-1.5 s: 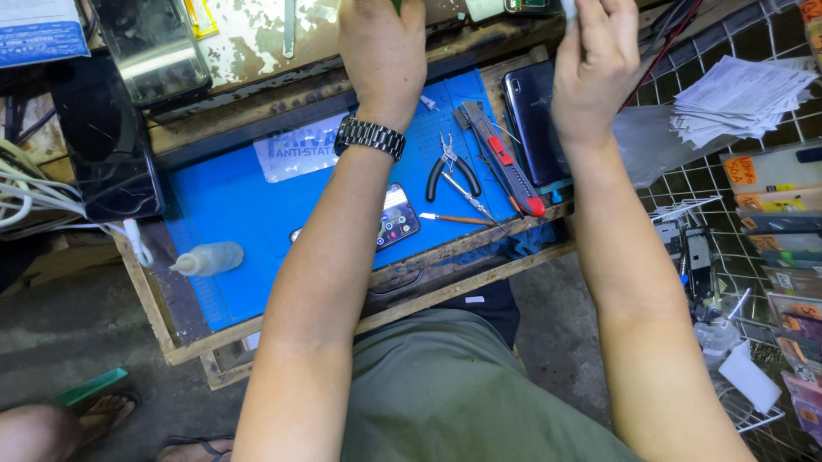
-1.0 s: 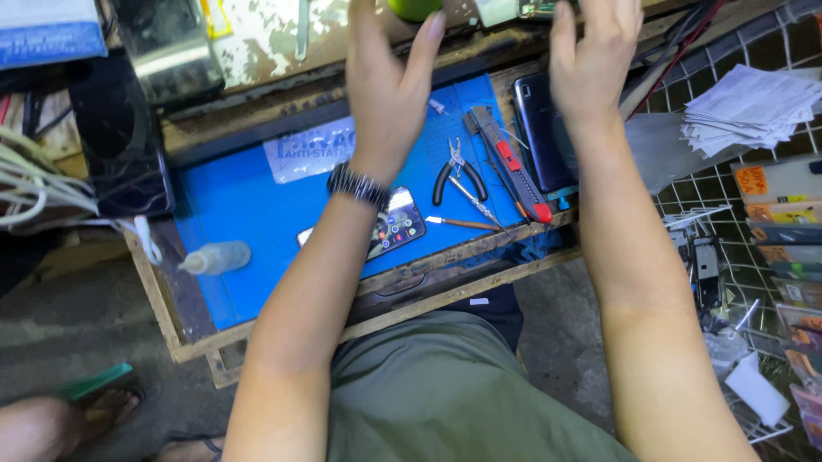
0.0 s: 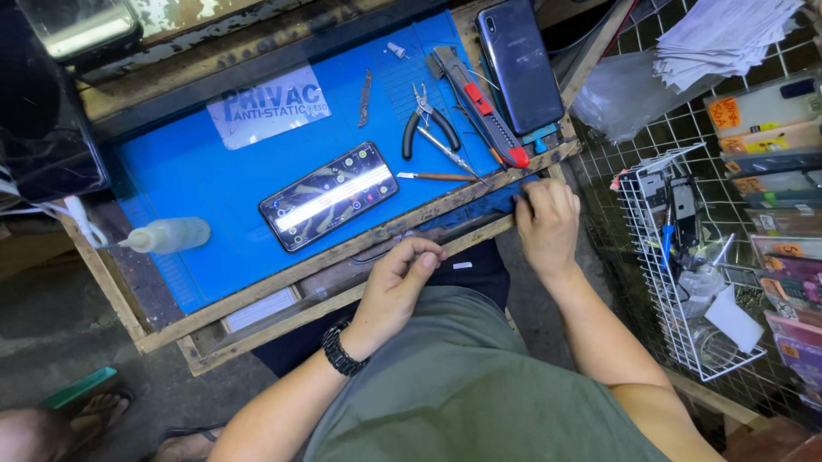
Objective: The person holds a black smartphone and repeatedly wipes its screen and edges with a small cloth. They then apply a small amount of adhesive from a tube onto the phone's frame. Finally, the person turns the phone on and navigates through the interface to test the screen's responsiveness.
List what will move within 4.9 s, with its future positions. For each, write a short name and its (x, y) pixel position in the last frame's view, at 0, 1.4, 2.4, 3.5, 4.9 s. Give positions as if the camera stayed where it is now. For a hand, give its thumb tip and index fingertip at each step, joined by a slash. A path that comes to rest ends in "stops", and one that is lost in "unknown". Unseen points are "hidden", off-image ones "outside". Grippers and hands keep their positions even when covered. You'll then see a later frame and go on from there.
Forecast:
black smartphone: (327, 196) (327, 196) (327, 196) (327, 196) (299, 195)
blue cloth: (501, 201) (452, 237) (456, 241) (491, 208) (497, 197)
silver precision screwdriver: (448, 151) (448, 151) (448, 151) (448, 151) (429, 141)
left hand: (435, 256)/(443, 254) (435, 238)/(442, 260) (435, 239)/(444, 258) (373, 263)/(365, 241) (309, 235)/(281, 163)
right hand: (512, 201)/(520, 190) (452, 230)/(453, 222) (442, 242)/(451, 235) (503, 206)/(506, 194) (431, 164)/(430, 140)

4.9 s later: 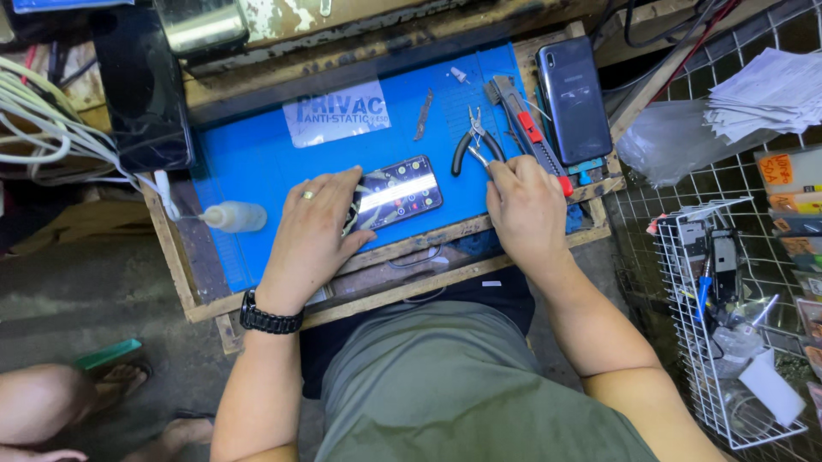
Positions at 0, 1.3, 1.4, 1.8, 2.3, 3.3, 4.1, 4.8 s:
silver precision screwdriver: (485, 163) (459, 142) (468, 131) (515, 166) (496, 165) (491, 193) stops
brown-handled craft knife: hidden (453, 145) (462, 134) (512, 171) (491, 169) hidden (479, 193) (479, 193)
flat metal pry blade: (423, 115) (423, 115) (423, 115) (423, 115) (423, 115) (435, 97) (504, 97) (466, 77)
right hand: (489, 184)/(491, 162) (459, 161)/(463, 138) (471, 155)/(477, 131) (515, 185)/(525, 155) (500, 186)/(508, 154) (411, 129)/(422, 119) (511, 109)/(505, 94) (478, 79)/(476, 72)

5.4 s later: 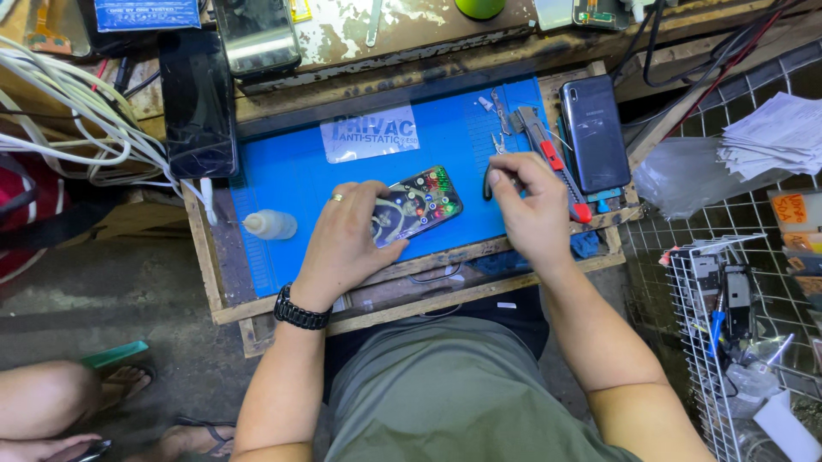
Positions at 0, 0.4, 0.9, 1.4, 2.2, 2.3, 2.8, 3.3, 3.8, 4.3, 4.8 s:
black smartphone: (411, 208) (423, 179) (417, 191) (421, 192) (416, 193) (416, 194) (415, 193) (407, 195) stops
left hand: (402, 242)/(386, 192) (429, 226)/(391, 180) (415, 219)/(390, 173) (409, 234)/(391, 179) (395, 230)/(385, 185) (394, 229)/(385, 185) (396, 231)/(385, 183) (373, 233)/(381, 178) (369, 239)/(379, 180) (372, 242)/(381, 181) (365, 240)/(378, 182)
right hand: (495, 176)/(494, 160) (449, 202)/(447, 174) (453, 186)/(436, 169) (460, 183)/(437, 171) (454, 187)/(433, 172) (454, 187)/(430, 172) (452, 185)/(432, 170) (445, 190)/(428, 172) (443, 194)/(425, 178) stops

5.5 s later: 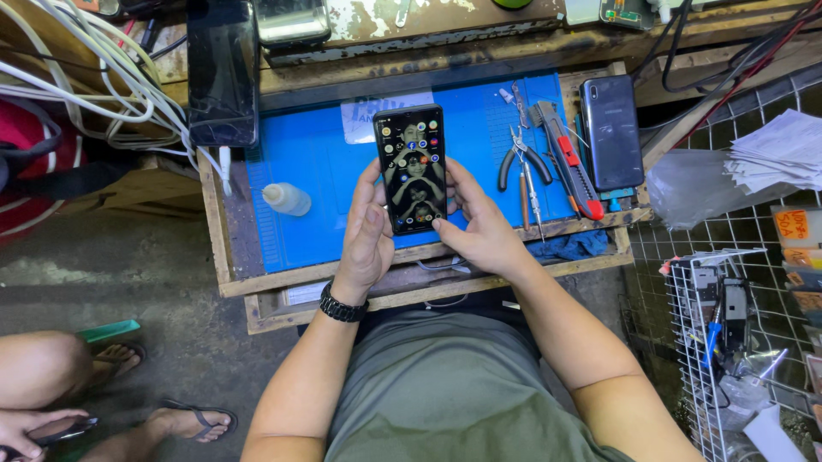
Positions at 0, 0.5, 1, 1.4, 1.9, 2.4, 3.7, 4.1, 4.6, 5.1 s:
right hand: (434, 225)/(444, 156) (429, 197)/(456, 125) (446, 198)/(460, 161) (447, 216)/(446, 193) (438, 245)/(432, 223) (434, 252)/(427, 231) (410, 238)/(413, 199) (407, 239)/(414, 197) (405, 243)/(418, 197) (416, 229)/(440, 189)

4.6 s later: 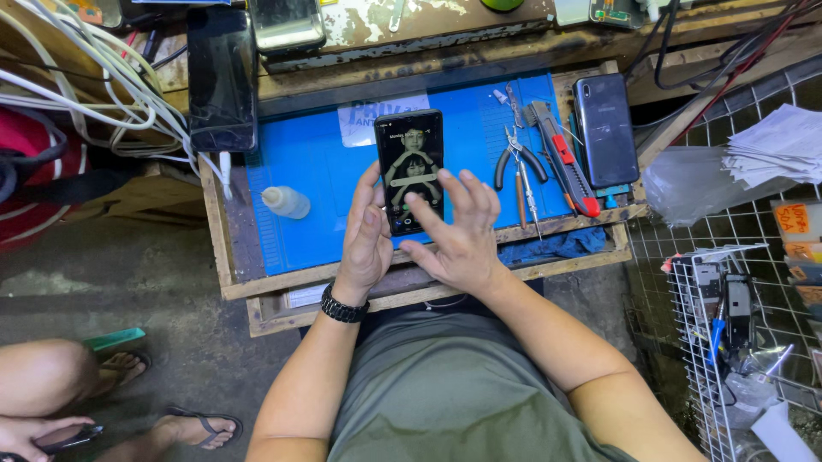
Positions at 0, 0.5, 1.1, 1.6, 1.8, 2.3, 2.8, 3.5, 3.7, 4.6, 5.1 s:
right hand: (403, 242)/(415, 196) (414, 228)/(436, 188) (410, 242)/(421, 203) (415, 230)/(430, 191) (407, 240)/(420, 195) (416, 234)/(435, 194) (422, 229)/(432, 198) (423, 238)/(427, 214) (418, 238)/(425, 206) (407, 207)/(419, 163) (423, 201)/(449, 158)

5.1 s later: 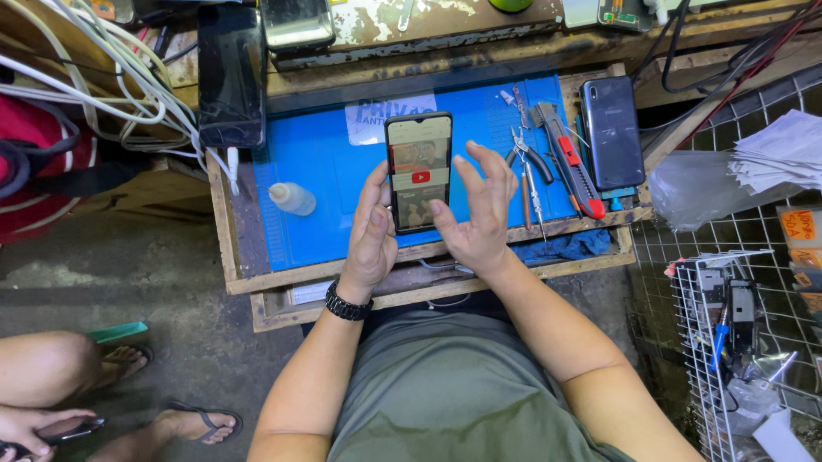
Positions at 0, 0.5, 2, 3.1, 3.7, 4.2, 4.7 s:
right hand: (428, 201)/(455, 158) (430, 197)/(451, 149) (438, 196)/(448, 160) (438, 200)/(453, 145) (425, 183)/(449, 125) (440, 223)/(444, 195) (431, 241)/(429, 216)

